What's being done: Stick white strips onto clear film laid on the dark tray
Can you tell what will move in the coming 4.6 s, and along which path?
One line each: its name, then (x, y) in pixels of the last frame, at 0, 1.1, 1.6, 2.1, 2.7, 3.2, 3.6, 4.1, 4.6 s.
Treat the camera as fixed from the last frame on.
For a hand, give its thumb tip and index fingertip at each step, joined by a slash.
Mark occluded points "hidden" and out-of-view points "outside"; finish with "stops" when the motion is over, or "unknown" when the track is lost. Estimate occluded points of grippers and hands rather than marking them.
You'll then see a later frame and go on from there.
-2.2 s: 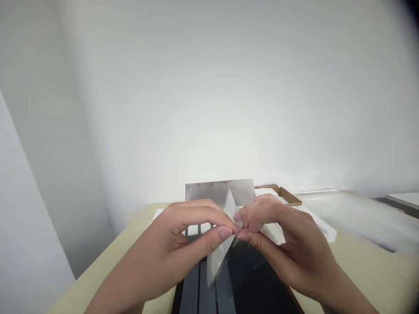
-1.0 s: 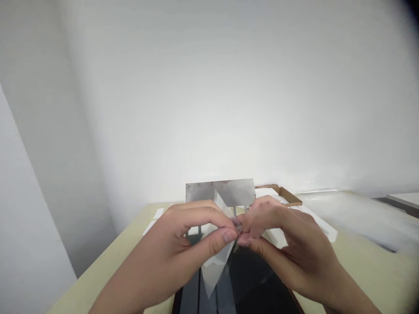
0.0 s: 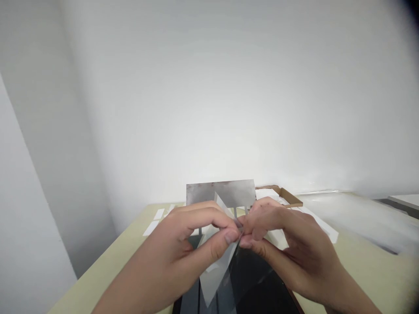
frosted plastic film: (217, 251) (216, 253) (217, 279) (228, 273) (225, 269) (214, 301) (214, 305) (212, 307) (211, 310)
left hand: (232, 234)/(242, 246) (218, 201)/(216, 183) (222, 231)/(246, 241) (228, 232)/(237, 227) (215, 212)/(217, 224) (222, 247)/(229, 272) (220, 250)/(228, 277) (217, 251)/(230, 279) (216, 252)/(229, 281)
right hand: (251, 242)/(248, 246) (263, 217)/(268, 214) (251, 234)/(244, 230) (237, 239)/(244, 252) (243, 240)/(241, 230) (245, 267)/(252, 269) (255, 272)/(257, 281) (252, 277)/(252, 277) (253, 276)/(252, 283)

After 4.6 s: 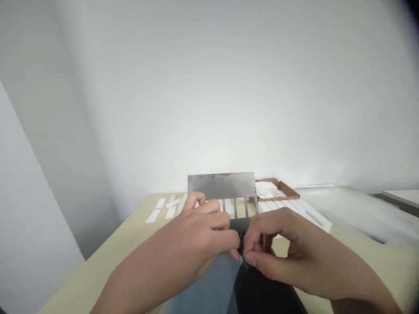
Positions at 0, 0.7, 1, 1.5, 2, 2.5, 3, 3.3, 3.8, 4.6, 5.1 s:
frosted plastic film: (211, 286) (244, 251) (225, 266) (236, 261) (229, 264) (237, 259) (231, 245) (230, 248) (220, 254) (218, 261) (214, 260)
left hand: (216, 237)/(228, 262) (231, 210)/(235, 209) (240, 228)/(252, 224) (237, 219)/(244, 238) (232, 223)/(239, 240) (238, 223)/(247, 217) (235, 212)/(240, 198) (229, 215)/(232, 206) (223, 221)/(240, 218) (215, 215)/(232, 223) (199, 212)/(226, 225)
right hand: (250, 258)/(249, 264) (248, 220)/(247, 228) (249, 221)/(246, 231) (248, 227)/(246, 233) (247, 232)/(246, 239) (247, 224)/(245, 232) (250, 220)/(251, 227) (248, 225)/(247, 233) (243, 226)/(240, 234) (251, 225)/(248, 235) (268, 223)/(266, 234)

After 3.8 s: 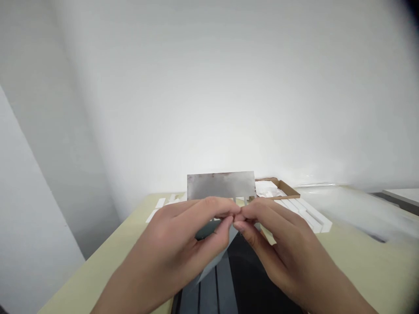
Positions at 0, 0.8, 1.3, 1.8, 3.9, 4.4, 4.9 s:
frosted plastic film: (219, 253) (218, 260) (213, 259) (199, 258) (258, 234) (271, 296) outside
clear backing film: hidden (242, 248) (245, 255) (247, 252) (375, 213) hidden hidden
left hand: (222, 220)/(240, 217) (215, 214)/(232, 222) (199, 211)/(226, 224) (181, 201)/(203, 213) (255, 209)/(246, 215) (269, 257)/(258, 254) (242, 287)/(244, 276)
right hand: (243, 225)/(240, 234) (251, 224)/(248, 234) (268, 222)/(266, 233) (276, 213)/(277, 231) (365, 206)/(367, 201) outside/(267, 276) outside

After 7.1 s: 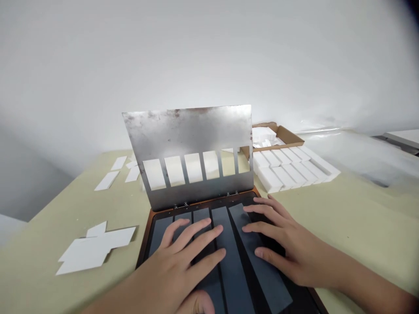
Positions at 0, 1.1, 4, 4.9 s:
frosted plastic film: (245, 257) (241, 256) (235, 241) (235, 241)
slotted metal tray lid: (193, 157) (193, 157) (193, 157) (166, 234)
left hand: (213, 298)/(229, 255) (212, 281)/(222, 245) (140, 281)/(165, 254) unknown
right hand: (259, 252)/(243, 232) (254, 248)/(242, 220) (264, 235)/(254, 213) (208, 207)/(190, 190)

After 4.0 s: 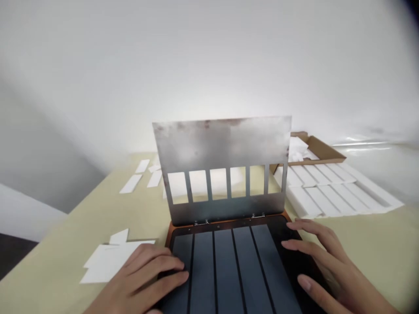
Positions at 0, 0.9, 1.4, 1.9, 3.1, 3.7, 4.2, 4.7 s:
slotted metal tray lid: (224, 171) (228, 241) outside outside stops
stack of white strips: (128, 252) (128, 252) (138, 250) (139, 242) (120, 254) (105, 242) outside outside

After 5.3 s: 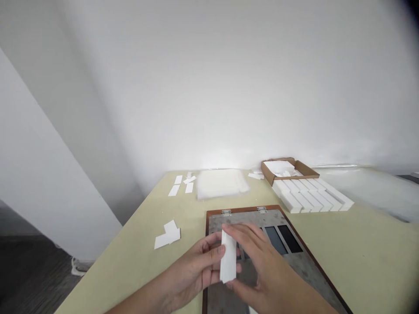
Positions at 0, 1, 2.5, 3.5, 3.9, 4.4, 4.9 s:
stack of white strips: (228, 256) (219, 248) (237, 244) (242, 248) (252, 238) (256, 235) (277, 235)
left hand: (228, 247)/(234, 238) (198, 234)/(204, 223) (220, 263)/(226, 246) (217, 255)/(225, 250) (217, 263)/(230, 250) (215, 266)/(230, 254) (255, 260)/(263, 241)
right hand: (239, 277)/(222, 229) (224, 267)/(205, 230) (248, 260)/(227, 226) (251, 267)/(227, 229) (260, 255)/(239, 221) (264, 254)/(243, 216) (278, 259)/(259, 218)

